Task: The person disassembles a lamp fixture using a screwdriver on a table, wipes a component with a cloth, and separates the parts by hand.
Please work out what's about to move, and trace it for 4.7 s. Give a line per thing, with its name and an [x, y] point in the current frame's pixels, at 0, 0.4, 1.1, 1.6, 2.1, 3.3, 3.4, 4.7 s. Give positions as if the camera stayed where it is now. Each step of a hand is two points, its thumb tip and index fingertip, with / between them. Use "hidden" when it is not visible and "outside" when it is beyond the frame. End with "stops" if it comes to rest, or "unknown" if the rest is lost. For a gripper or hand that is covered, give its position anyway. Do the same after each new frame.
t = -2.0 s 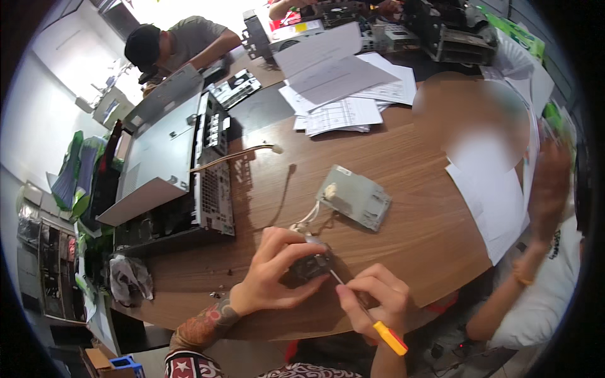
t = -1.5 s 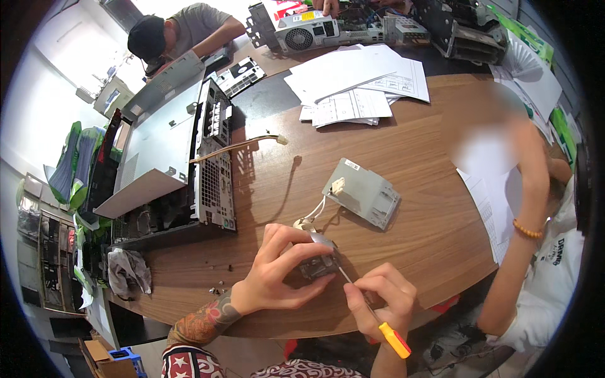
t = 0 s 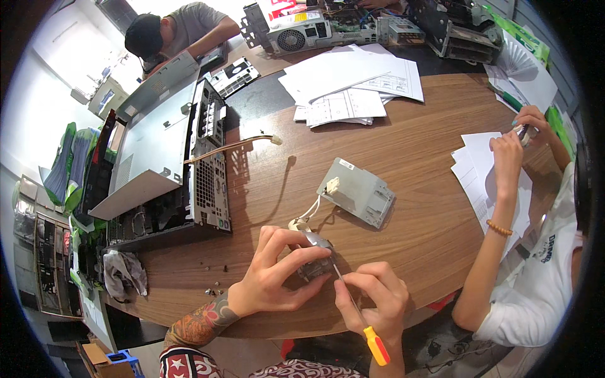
yellow and red screwdriver: [366, 326] [371, 327] [400, 330] [407, 322] [404, 321] [376, 323] [376, 324] [364, 308]
projector lamp in dark housing: [313, 257] [313, 256] [311, 255] [309, 254] [311, 257] [319, 248] [319, 248] [315, 245]
left hand: [320, 276]/[327, 252] [321, 276]/[331, 252] [314, 284]/[329, 284] [318, 290]/[332, 284] [313, 281]/[324, 253] [322, 269]/[326, 246] [321, 270]/[326, 246] [318, 260]/[321, 258]
right hand: [336, 285]/[347, 280] [338, 289]/[348, 283] [357, 299]/[364, 297] [369, 289]/[374, 294] [363, 289]/[369, 292] [338, 290]/[348, 284] [338, 290]/[348, 284] [346, 324]/[367, 321]

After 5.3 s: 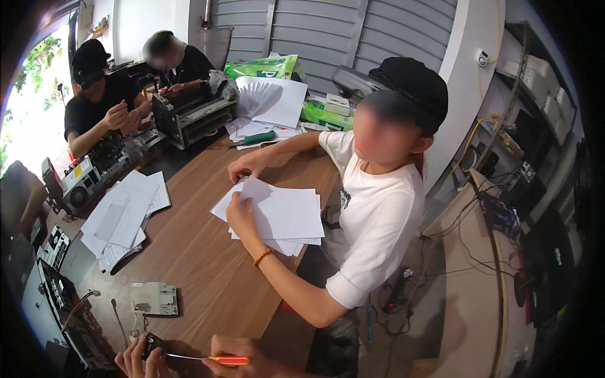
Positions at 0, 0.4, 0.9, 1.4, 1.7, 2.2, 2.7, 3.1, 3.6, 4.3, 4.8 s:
yellow and red screwdriver: [208, 359] [210, 359] [207, 356] [205, 370] [223, 353] [224, 362] [222, 361] [220, 361] [224, 361] stops
projector lamp in dark housing: [151, 347] [150, 345] [148, 342] [140, 355] [155, 340] [151, 344] stops
left hand: [160, 355]/[159, 349] [161, 356]/[159, 349] [159, 354]/[155, 346] [157, 368]/[149, 363] [169, 351]/[152, 338] [166, 355]/[149, 340] [166, 353]/[149, 337] [162, 357]/[145, 335] [164, 356]/[148, 341] [162, 362]/[146, 340] [162, 363]/[146, 341]
right hand: [206, 363]/[219, 363] [210, 357]/[229, 362] [209, 359]/[222, 357] [206, 374]/[210, 368] [223, 362]/[227, 351] [228, 374]/[242, 367] [223, 369]/[233, 362] [220, 372]/[229, 361] [225, 370]/[235, 360] stops

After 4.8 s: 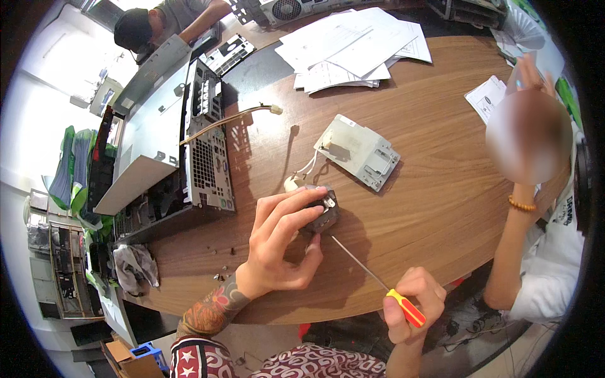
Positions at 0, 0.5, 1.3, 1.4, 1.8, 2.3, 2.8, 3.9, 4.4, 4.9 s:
yellow and red screwdriver: [387, 288] [383, 287] [388, 290] [375, 287] [381, 290] [374, 281] [390, 257] [421, 140] [306, 132] [307, 134]
projector lamp in dark housing: [317, 210] [316, 210] [318, 211] [316, 209] [317, 211] [303, 207] [305, 204] [300, 198] [289, 190] [285, 202]
left hand: [308, 238]/[320, 208] [305, 239]/[318, 209] [313, 243]/[319, 213] [311, 245]/[316, 211] [311, 234]/[316, 212] [302, 224]/[302, 211] [299, 218]/[308, 203] [295, 220]/[296, 195] [276, 222]/[278, 198] [265, 219]/[268, 207]
right hand: [379, 298]/[396, 296] [374, 295]/[392, 295] [380, 298]/[396, 299] [370, 293]/[387, 296] [371, 296]/[389, 298] [372, 285]/[386, 292] [395, 258]/[401, 272] [397, 127]/[399, 147] [314, 142]/[324, 133] [311, 144]/[323, 136]

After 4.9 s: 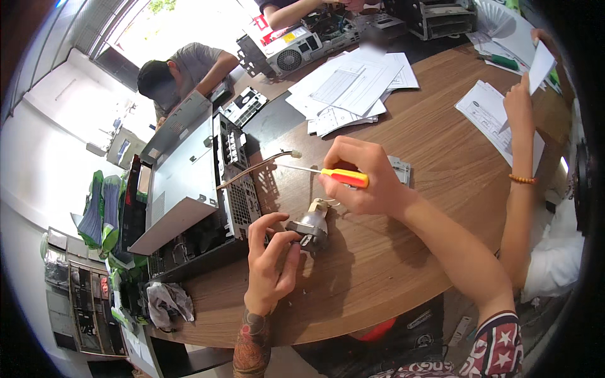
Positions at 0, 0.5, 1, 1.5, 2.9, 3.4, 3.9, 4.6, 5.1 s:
yellow and red screwdriver: [321, 172] [333, 156] [333, 153] [325, 142] [338, 171] [338, 166] [347, 192] [308, 212] [302, 215]
left hand: [295, 248]/[296, 237] [292, 248]/[293, 238] [292, 254]/[291, 240] [294, 253]/[292, 239] [286, 250]/[283, 244] [286, 252]/[282, 235] [304, 248]/[286, 233] [310, 253]/[300, 239] [310, 253]/[301, 240]
right hand: [325, 179]/[334, 172] [335, 152]/[343, 166] [336, 141]/[344, 159] [330, 147]/[334, 146] [326, 155]/[343, 172] [326, 174]/[332, 168] [332, 183]/[355, 188] [301, 221]/[308, 212] [298, 226]/[305, 219]

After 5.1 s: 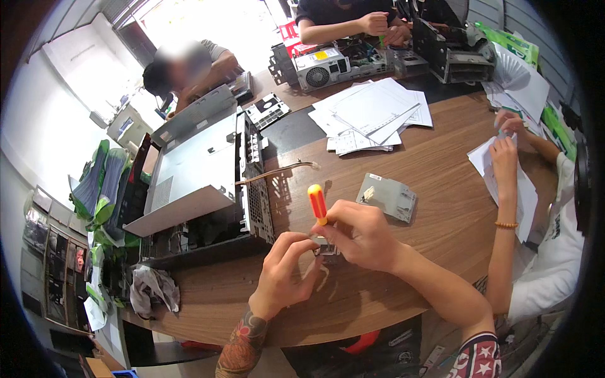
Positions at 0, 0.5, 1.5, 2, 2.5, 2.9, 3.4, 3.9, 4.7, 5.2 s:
yellow and red screwdriver: [322, 221] [324, 220] [339, 240] [324, 255] [329, 231] [329, 210] [334, 197] [332, 218] [326, 223] [325, 211]
right hand: [317, 231]/[325, 225] [318, 227]/[325, 222] [324, 245]/[330, 238] [321, 256]/[317, 244] [323, 241]/[327, 232] [325, 224]/[333, 220] [327, 216]/[336, 213] [326, 232]/[336, 230] [322, 236]/[334, 234] [321, 233]/[332, 231]

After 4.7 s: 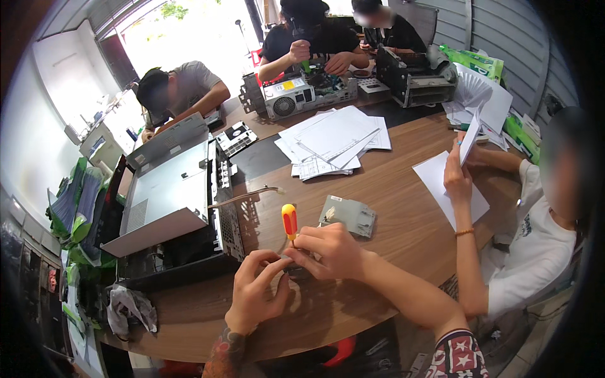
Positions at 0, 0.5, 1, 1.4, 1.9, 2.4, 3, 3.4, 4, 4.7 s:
yellow and red screwdriver: [292, 240] [290, 230] [295, 227] [308, 222] [303, 225] [296, 230] [297, 230] [299, 235] [295, 243] [293, 246]
right hand: [289, 252]/[300, 250] [288, 250]/[298, 248] [290, 248]/[301, 248] [296, 242]/[312, 246] [296, 241]/[313, 245] [296, 245]/[312, 248] [292, 252]/[311, 249] [297, 249]/[309, 250] [293, 256]/[303, 254] [292, 254]/[298, 250]

